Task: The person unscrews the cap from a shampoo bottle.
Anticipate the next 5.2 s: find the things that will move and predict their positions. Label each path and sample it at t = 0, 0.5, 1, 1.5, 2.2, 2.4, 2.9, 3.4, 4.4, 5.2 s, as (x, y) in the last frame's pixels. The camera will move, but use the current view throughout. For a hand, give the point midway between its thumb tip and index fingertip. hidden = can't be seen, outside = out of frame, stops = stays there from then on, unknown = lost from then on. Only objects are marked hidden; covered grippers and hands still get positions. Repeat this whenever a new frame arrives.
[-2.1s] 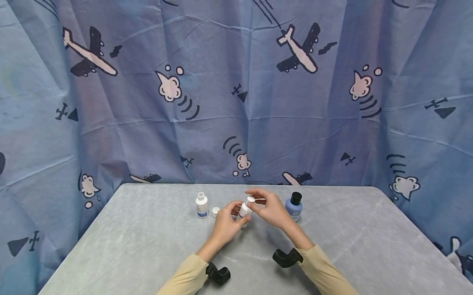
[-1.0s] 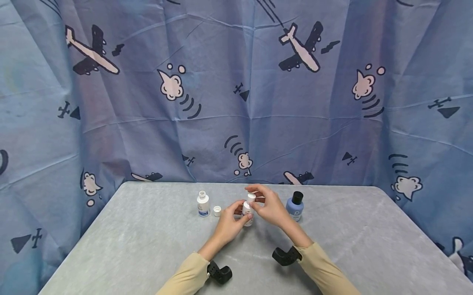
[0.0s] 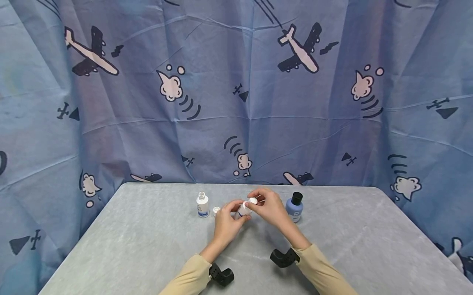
left hand: (256, 208) (258, 209) (257, 210) (256, 209) (255, 207) (256, 207) (254, 205) (253, 204) (251, 204) (248, 204)
right hand: (255, 201) (256, 201) (255, 197) (256, 201) (257, 198) (258, 197) (259, 197) (260, 198) (261, 201) (263, 208)

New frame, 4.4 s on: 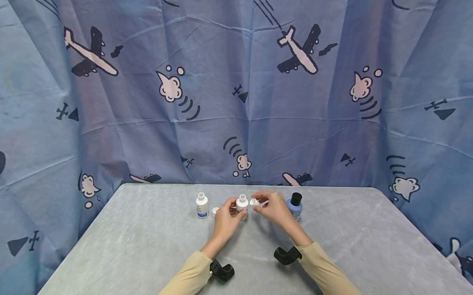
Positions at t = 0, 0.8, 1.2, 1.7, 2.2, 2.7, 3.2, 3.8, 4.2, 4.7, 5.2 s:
white bottle cap: (254, 202) (256, 209) (256, 212) stops
left hand: (251, 205) (247, 204) (246, 207) (247, 211) (252, 215) (262, 215) (274, 213) (284, 210) (290, 205) (296, 204) (300, 205)
right hand: (260, 202) (262, 209) (263, 211) (262, 213) (265, 212) (272, 208) (282, 204) (299, 199) (303, 196) stops

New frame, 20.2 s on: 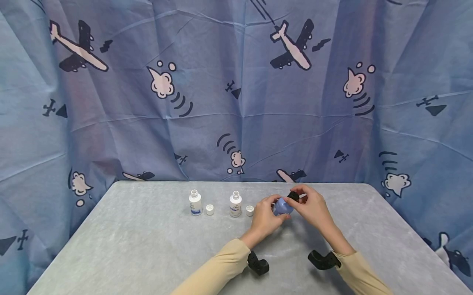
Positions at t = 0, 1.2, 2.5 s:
right hand: (296, 194) (300, 194) (306, 197)

